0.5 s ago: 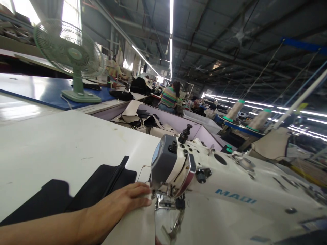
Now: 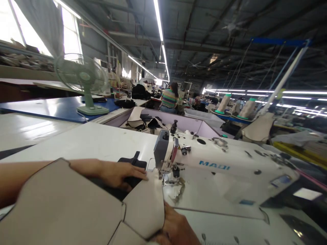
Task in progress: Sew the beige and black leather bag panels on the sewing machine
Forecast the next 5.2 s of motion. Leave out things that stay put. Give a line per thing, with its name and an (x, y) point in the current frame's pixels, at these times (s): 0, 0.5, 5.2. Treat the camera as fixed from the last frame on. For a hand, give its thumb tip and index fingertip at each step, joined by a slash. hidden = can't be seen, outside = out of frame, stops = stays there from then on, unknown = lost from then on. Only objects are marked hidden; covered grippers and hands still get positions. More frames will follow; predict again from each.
beige and black leather bag panel: (102, 211) (52, 203) (104, 167)
left hand: (127, 182)/(146, 176) (120, 242)/(145, 218) (156, 199)/(157, 194)
right hand: (146, 233)/(149, 235) (149, 209)/(146, 213) (166, 192)/(160, 190)

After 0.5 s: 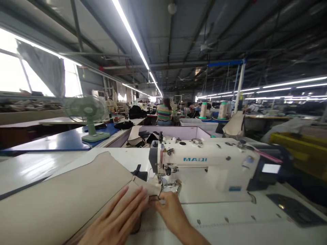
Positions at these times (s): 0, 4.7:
beige and black leather bag panel: (87, 197) (114, 179)
left hand: (132, 218)/(146, 199) (159, 198)/(160, 195)
right hand: (152, 202)/(150, 206) (166, 191)/(161, 190)

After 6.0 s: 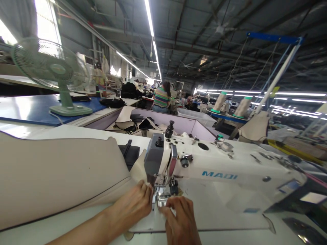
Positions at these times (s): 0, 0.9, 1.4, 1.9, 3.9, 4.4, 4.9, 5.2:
beige and black leather bag panel: (77, 177) outside outside outside (100, 200) (98, 197) (98, 195) (96, 198)
left hand: (147, 197)/(150, 192) (62, 236)/(92, 220) unknown
right hand: (172, 213)/(161, 210) (169, 226)/(154, 229) (91, 183)/(58, 174) (74, 196)/(76, 192) (139, 236)/(134, 214) (145, 233)/(143, 212) (150, 235)/(146, 214) (152, 234)/(148, 214)

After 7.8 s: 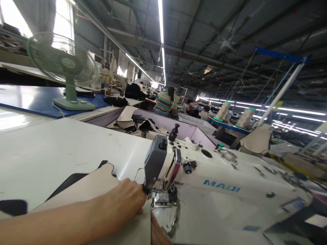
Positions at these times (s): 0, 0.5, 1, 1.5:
beige and black leather bag panel: (92, 191) (91, 191) (84, 194) outside
left hand: (138, 207)/(140, 206) (136, 205)/(139, 206) (138, 205)/(143, 203) outside

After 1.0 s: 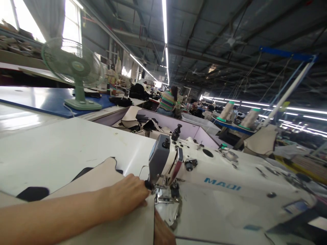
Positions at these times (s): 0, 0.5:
beige and black leather bag panel: (95, 185) outside
left hand: (142, 198)/(147, 196) outside
right hand: (152, 224)/(142, 206) outside

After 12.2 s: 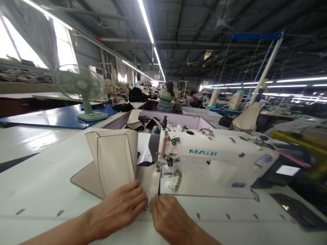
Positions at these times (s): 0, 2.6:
beige and black leather bag panel: (117, 167) (128, 164)
right hand: (156, 209)/(151, 208) (161, 181)/(156, 181)

